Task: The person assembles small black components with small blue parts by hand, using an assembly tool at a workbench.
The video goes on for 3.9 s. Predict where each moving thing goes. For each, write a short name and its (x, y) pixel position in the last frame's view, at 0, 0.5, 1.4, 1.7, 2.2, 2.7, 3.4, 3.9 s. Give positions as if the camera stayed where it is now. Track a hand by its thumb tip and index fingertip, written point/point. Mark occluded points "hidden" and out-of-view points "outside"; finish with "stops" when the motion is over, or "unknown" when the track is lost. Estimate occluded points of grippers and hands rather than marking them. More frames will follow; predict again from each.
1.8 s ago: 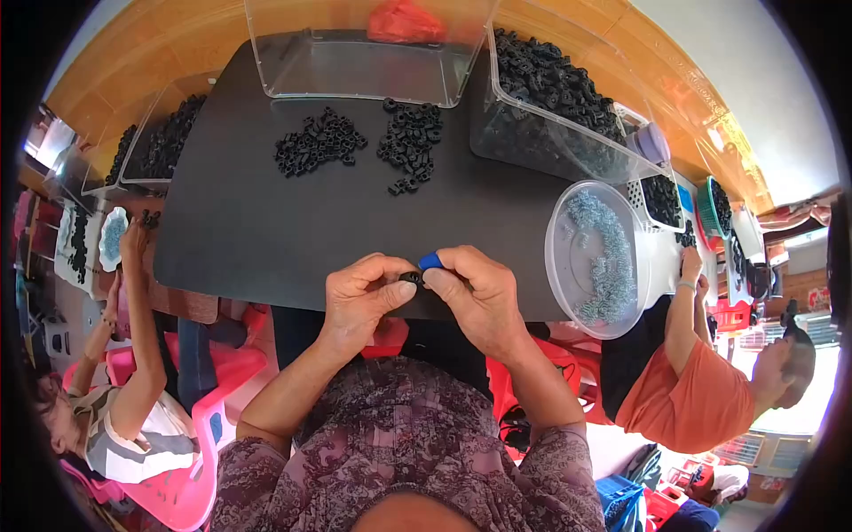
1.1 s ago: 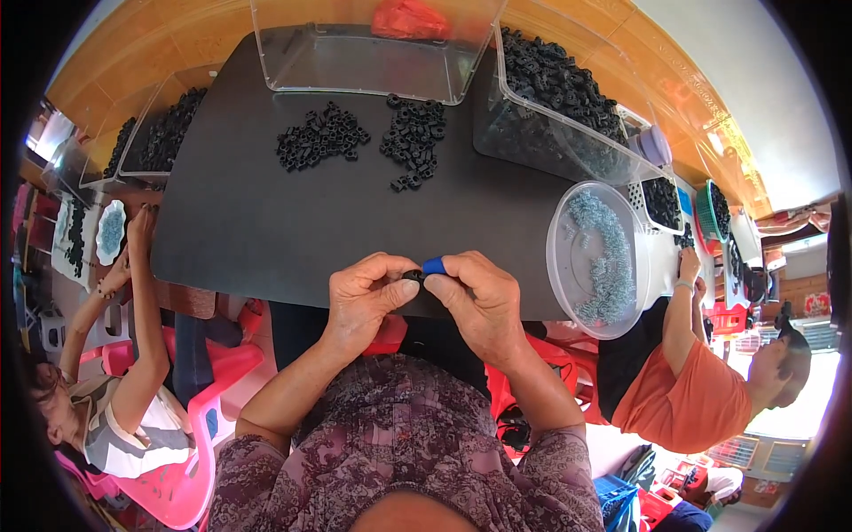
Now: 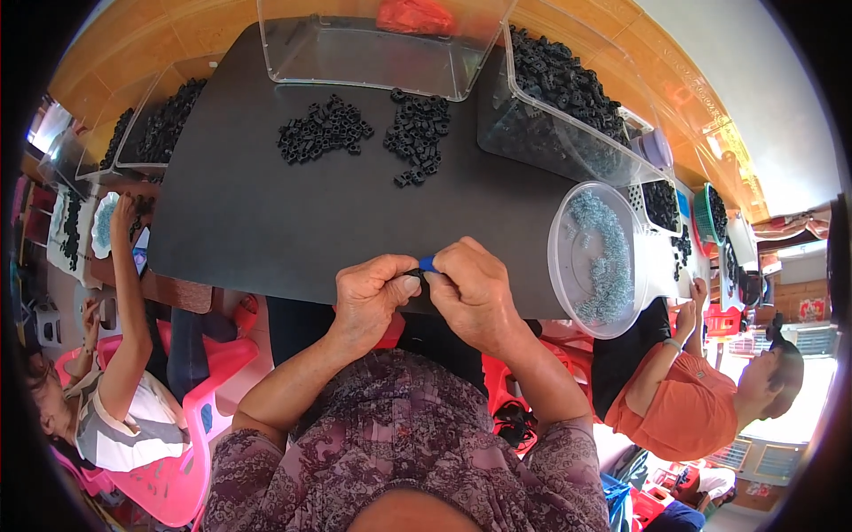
left hand: (418, 281)/(420, 270) (412, 274)/(415, 265) (411, 271)/(414, 257) (409, 273)/(411, 263) (486, 183)/(504, 173) (587, 161)/(618, 152) (448, 243)/(444, 245) (435, 228)/(419, 230)
right hand: (435, 272)/(438, 268) (433, 271)/(435, 266) (513, 277)/(520, 267) (587, 262)/(590, 254) (562, 238)/(571, 242) (578, 261)/(589, 261) (461, 256)/(471, 248) (462, 244)/(471, 237)

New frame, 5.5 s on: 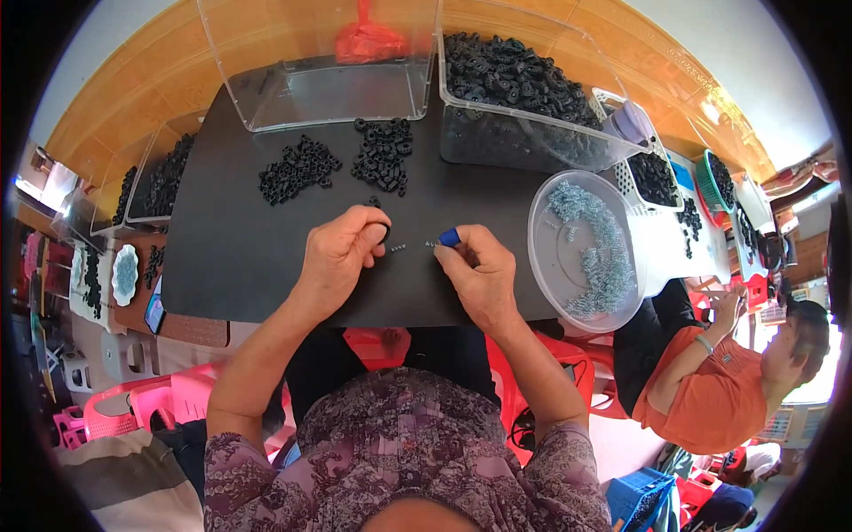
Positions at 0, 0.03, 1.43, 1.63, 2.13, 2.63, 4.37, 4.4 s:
small black plastic component: (385, 234) (384, 236) (353, 271) (354, 270) (354, 270) (360, 272) hidden hidden
left hand: (380, 239)/(386, 228) (380, 244)/(386, 232) (355, 277)/(356, 265) (355, 278)/(357, 266) (356, 278)/(359, 267) (361, 281)/(363, 266) (349, 272)/(351, 261) (352, 274)/(355, 261)
right hand: (442, 249)/(447, 243) (439, 250)/(444, 243) (389, 214)/(385, 202) (383, 208)/(376, 200) (386, 215)/(382, 212) (377, 268)/(372, 256) (419, 245)/(418, 235) (424, 242)/(423, 233)

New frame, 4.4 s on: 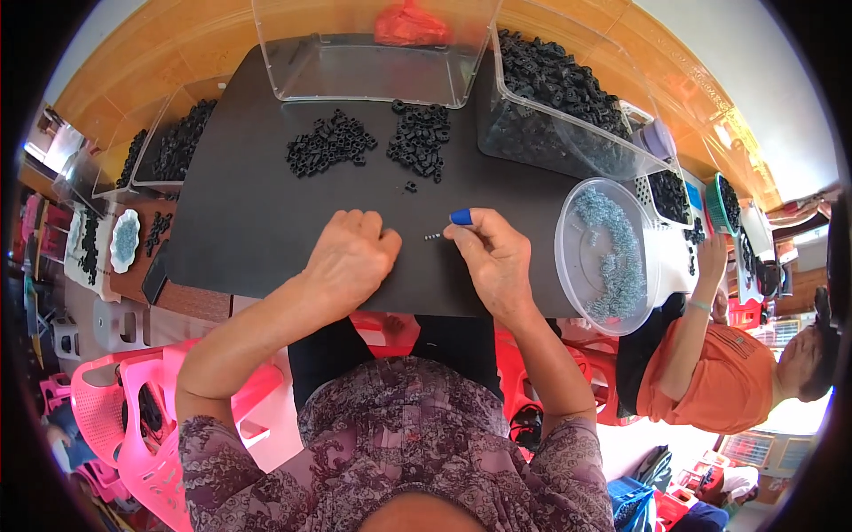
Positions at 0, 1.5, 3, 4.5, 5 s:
small bluish metal spring: (433, 237) hidden hidden (462, 228) (458, 227)
left hand: (379, 256)/(384, 243) (408, 106)/(418, 96) (398, 165)/(421, 159) (435, 241)/(447, 192) (412, 227)/(415, 178)
right hand: (457, 231)/(457, 222) (445, 240)/(453, 235) (446, 239)/(454, 234) (467, 236)/(477, 230) (465, 233)/(470, 229)

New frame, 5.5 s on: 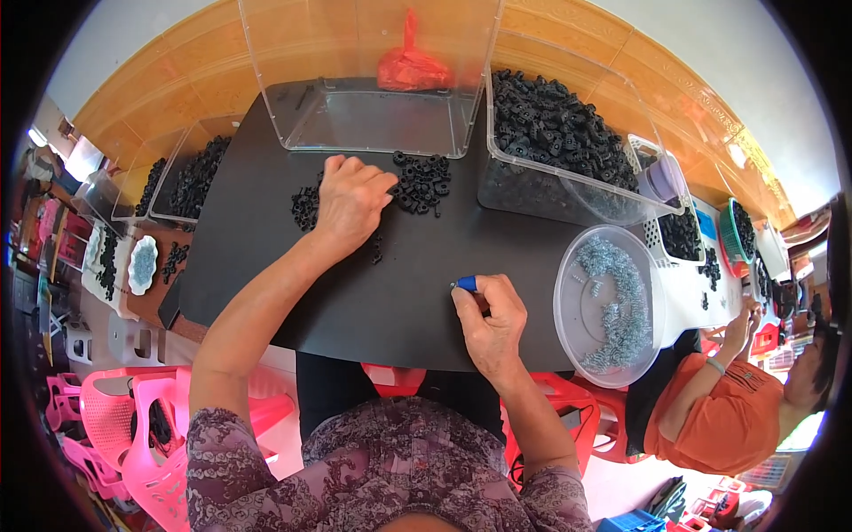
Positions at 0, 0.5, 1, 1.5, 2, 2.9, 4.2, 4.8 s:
small black plastic component: hidden hidden hidden (377, 248) (412, 307) (414, 319) (416, 312) (416, 312)
small bluish metal spring: (453, 283) (453, 285) (456, 284) (454, 284) (426, 306) hidden hidden hidden
left hand: (384, 198)/(393, 183) (398, 214)/(406, 203) (422, 264)/(432, 245) (378, 258)/(384, 236) (414, 319)/(420, 300) (421, 327)/(423, 310) (420, 317)/(422, 306) (419, 316)/(421, 306)
right hand: (460, 290)/(465, 286) (459, 291)/(468, 291) (464, 292)/(471, 288) (461, 289)/(466, 284) (438, 309)/(442, 301) (428, 321)/(434, 316) (438, 236)/(445, 226) (450, 255)/(457, 247)

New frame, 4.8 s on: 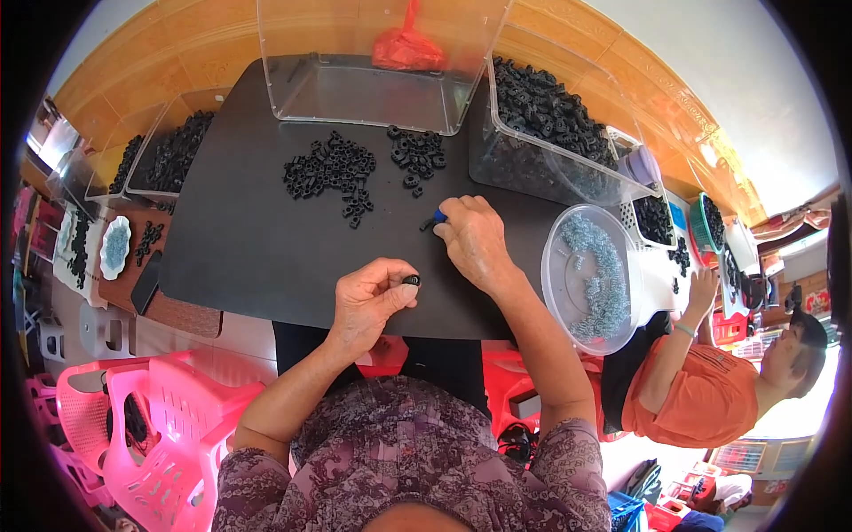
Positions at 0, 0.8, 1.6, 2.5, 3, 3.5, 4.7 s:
small black plastic component: (411, 281) (407, 273) (414, 272) (415, 286) (412, 297) (408, 299) (395, 277)
left hand: (415, 285)/(417, 275) (411, 278)/(410, 265) (417, 277)/(419, 266) (414, 294)/(418, 278) (413, 303)/(416, 293) (409, 305)/(414, 297) (396, 284)/(395, 270)
right hand: (440, 228)/(448, 220) (422, 273)/(419, 265) (429, 272)/(425, 260) (432, 289)/(430, 276) (431, 302)/(431, 289) (426, 303)/(433, 301) (427, 286)/(426, 268)

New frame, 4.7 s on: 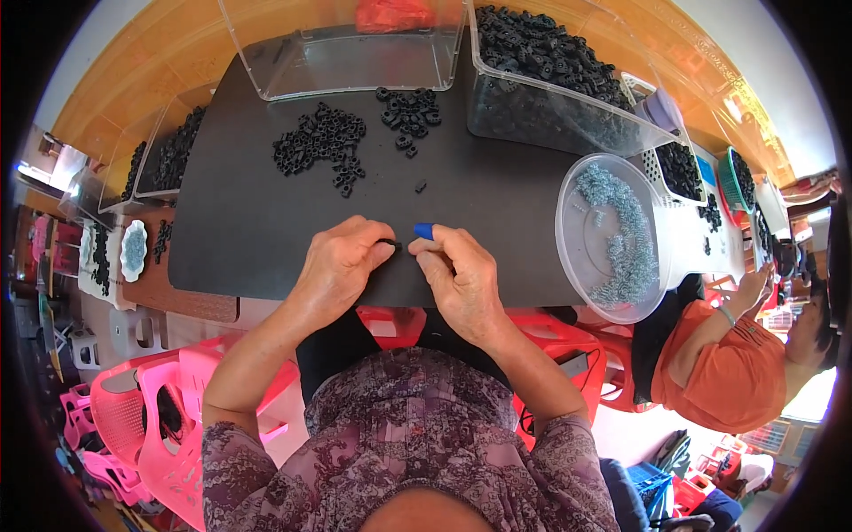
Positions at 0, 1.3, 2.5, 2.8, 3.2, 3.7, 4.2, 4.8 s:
left hand: (393, 252)/(392, 237) (536, 29)/(559, 5) (400, 183)/(415, 164) (370, 148)/(382, 137) (394, 151)/(396, 144) (433, 245)/(433, 223) (422, 226)/(424, 221) (418, 242)/(418, 227)
right hand: (428, 252)/(424, 232) (454, 248)/(453, 238) (583, 226)/(588, 223) (601, 239)/(608, 237) (582, 259)/(590, 250) (462, 243)/(467, 230) (455, 248)/(461, 238) (422, 268)/(423, 239)

